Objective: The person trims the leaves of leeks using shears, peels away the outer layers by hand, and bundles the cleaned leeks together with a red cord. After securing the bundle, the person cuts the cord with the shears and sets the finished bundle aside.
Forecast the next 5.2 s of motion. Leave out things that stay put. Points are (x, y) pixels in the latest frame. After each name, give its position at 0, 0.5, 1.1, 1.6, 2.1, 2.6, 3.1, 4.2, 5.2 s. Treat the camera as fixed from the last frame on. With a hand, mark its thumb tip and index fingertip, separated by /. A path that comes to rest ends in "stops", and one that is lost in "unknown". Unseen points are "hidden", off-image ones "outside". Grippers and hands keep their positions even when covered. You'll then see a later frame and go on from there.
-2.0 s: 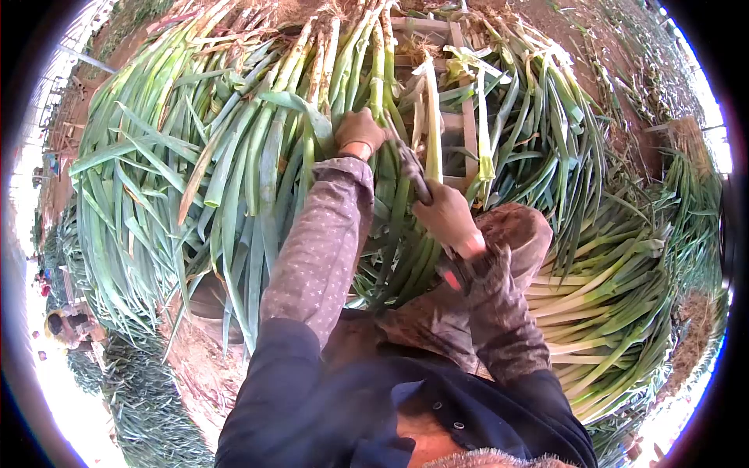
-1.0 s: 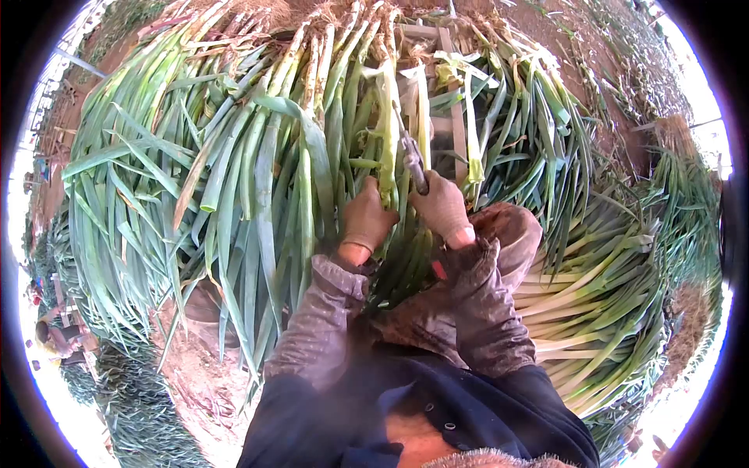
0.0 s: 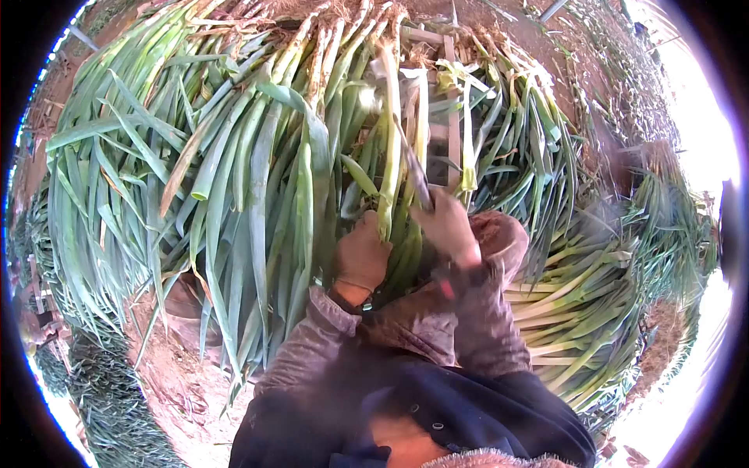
metal shears: (417, 175) (441, 161) (420, 148) (417, 102) (419, 92) (425, 114) (384, 156) (401, 252) (370, 115)
leek: (390, 181) (434, 200) (431, 196) (431, 196) (431, 196) (431, 196) (431, 196) (431, 196) hidden
leek: hidden (390, 123) (401, 118) (400, 110) (401, 141) (415, 160) (419, 167) stops
leek: hidden hidden hidden hidden hidden hidden (325, 112) (362, 161) (350, 144)
left hand: (388, 244)/(374, 221) (422, 265)/(421, 253) (396, 158)/(384, 144) (408, 149)/(384, 134) (404, 188)/(386, 172) (418, 216)/(408, 198) (346, 182)/(327, 161) (369, 200)/(366, 190) (353, 198)/(358, 194)
right hand: (413, 205)/(427, 197) (422, 193)/(438, 191) (407, 172)/(429, 176) (406, 121)/(427, 129) (405, 105)/(428, 115) (420, 135)/(437, 139) (387, 197)/(400, 186) (401, 293)/(414, 266) (359, 142)/(382, 140)

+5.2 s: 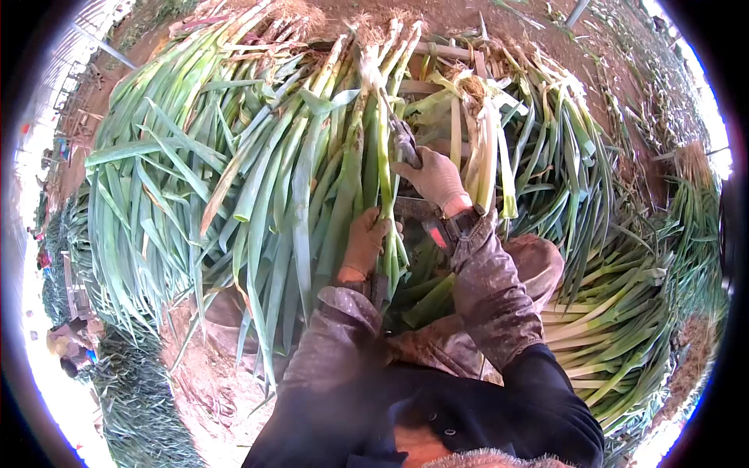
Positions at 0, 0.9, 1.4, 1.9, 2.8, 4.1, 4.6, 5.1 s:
metal shears: (404, 139) (438, 168) (402, 225) (402, 229) (406, 249) (396, 129) (434, 138) (435, 150)
leek: (384, 170) (437, 186) (424, 184) (424, 184) (424, 184) (424, 184) hidden hidden
leek: (355, 135) (355, 135) (367, 152) (367, 151) (374, 163) (387, 157) (442, 192) (431, 172)
leek: hidden hidden hidden hidden hidden hidden (394, 108) (384, 91)
left hand: (389, 220)/(394, 216) (409, 228)/(408, 217) (376, 201)/(362, 186) (385, 200)/(358, 188) (389, 200)/(371, 207) (406, 205)/(390, 212) (428, 221)/(424, 218) (381, 114)/(363, 104)
right hand: (394, 167)/(417, 164) (423, 199)/(439, 200) (398, 259)/(416, 243) (391, 268)/(412, 249) (400, 284)/(422, 270) (390, 150)/(410, 151) (418, 163)/(433, 173) (425, 178)/(436, 185)

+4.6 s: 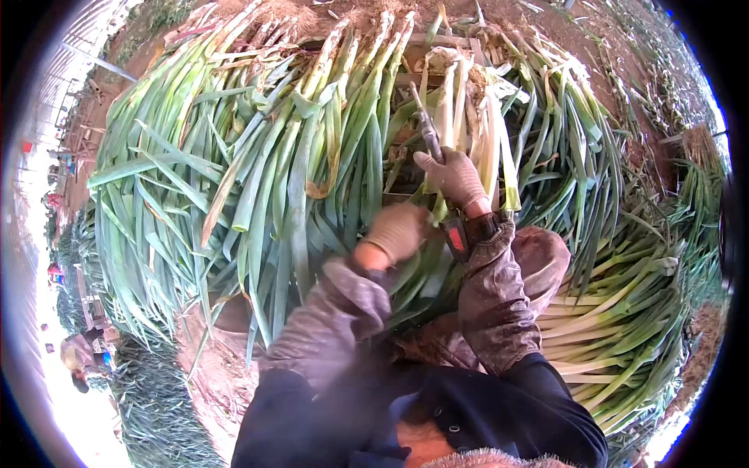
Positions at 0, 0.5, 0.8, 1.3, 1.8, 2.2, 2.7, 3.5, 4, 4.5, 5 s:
metal shears: (428, 133) (430, 145) (429, 189) (417, 236) (415, 235) (414, 232) (408, 169) (430, 99) (402, 125) (411, 89) (419, 103)
leek: (442, 187) (429, 167) (429, 167) (429, 167) (429, 167) (429, 167) (429, 167) hidden hidden hidden hidden
leek: (385, 105) (377, 87) (393, 145) (385, 171) (382, 173) (379, 169) (382, 166) (417, 162) (432, 192) hidden hidden
leek: hidden hidden hidden hidden hidden hidden hidden hidden (384, 98) (387, 74) (393, 83)
left hand: (427, 219)/(423, 216) (376, 110)/(357, 102) (399, 183)/(386, 186) (381, 205)/(381, 215) (368, 197)/(382, 215) (364, 196)/(383, 207) (376, 200)/(382, 206) (422, 213)/(410, 217) (419, 240)/(409, 237) (393, 104)/(387, 100) (398, 111)/(385, 107)
right hand: (413, 160)/(431, 169) (421, 176)/(434, 181) (423, 231)/(439, 216) (413, 274)/(433, 267) (407, 273)/(429, 267) (405, 267)/(428, 264) (400, 198)/(423, 204) (412, 120)/(434, 128) (390, 148)/(411, 142) (399, 110)/(416, 111) (408, 122)/(423, 120)

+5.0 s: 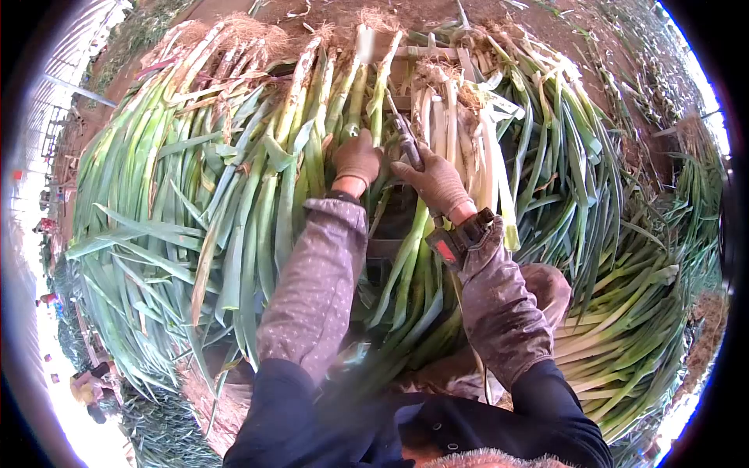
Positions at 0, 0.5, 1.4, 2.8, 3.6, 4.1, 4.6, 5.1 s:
metal shears: (407, 140) (404, 120) (442, 113) (397, 295) (380, 192) (375, 134) (460, 197) (515, 235)
leek: (376, 117) (383, 137) (427, 191) (429, 253) hidden hidden hidden hidden
leek: hidden (358, 129) (358, 129) (365, 231) (359, 235) (375, 234) (388, 227) hidden
bunch of peeled leeks: hidden hidden hidden (454, 233) (454, 233) (454, 233) (439, 254) (494, 267)
left hand: (383, 146)/(369, 141) (391, 185)/(385, 183) (432, 245)/(419, 234) (367, 288)/(365, 274) (363, 295)/(362, 278) (369, 305)/(364, 279) (404, 281)/(385, 254) (489, 311)/(479, 275)
right hand: (395, 166)/(412, 158) (391, 144)/(412, 141) (423, 147)/(438, 147) (393, 333)/(411, 300) (366, 222)/(396, 205) (361, 161)/(388, 155) (447, 226)/(461, 209) (502, 272)/(507, 243)

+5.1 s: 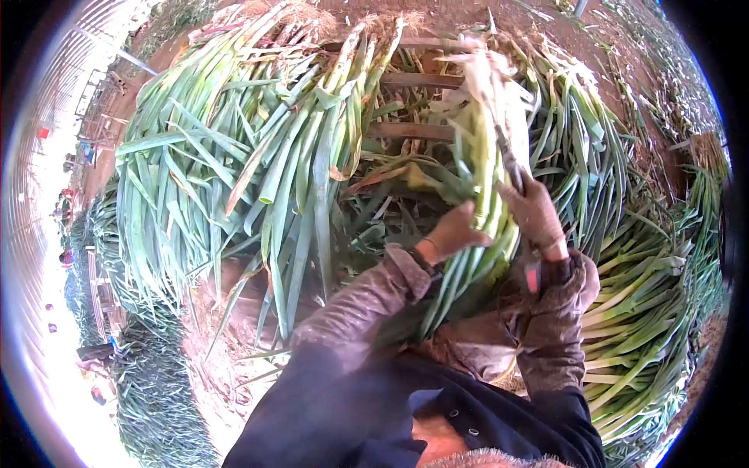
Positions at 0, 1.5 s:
metal shears: (508, 158) (461, 241)
left hand: (490, 239)/(483, 210) (396, 260)/(386, 235)
right hand: (497, 184)/(504, 170) (441, 280)/(457, 260)

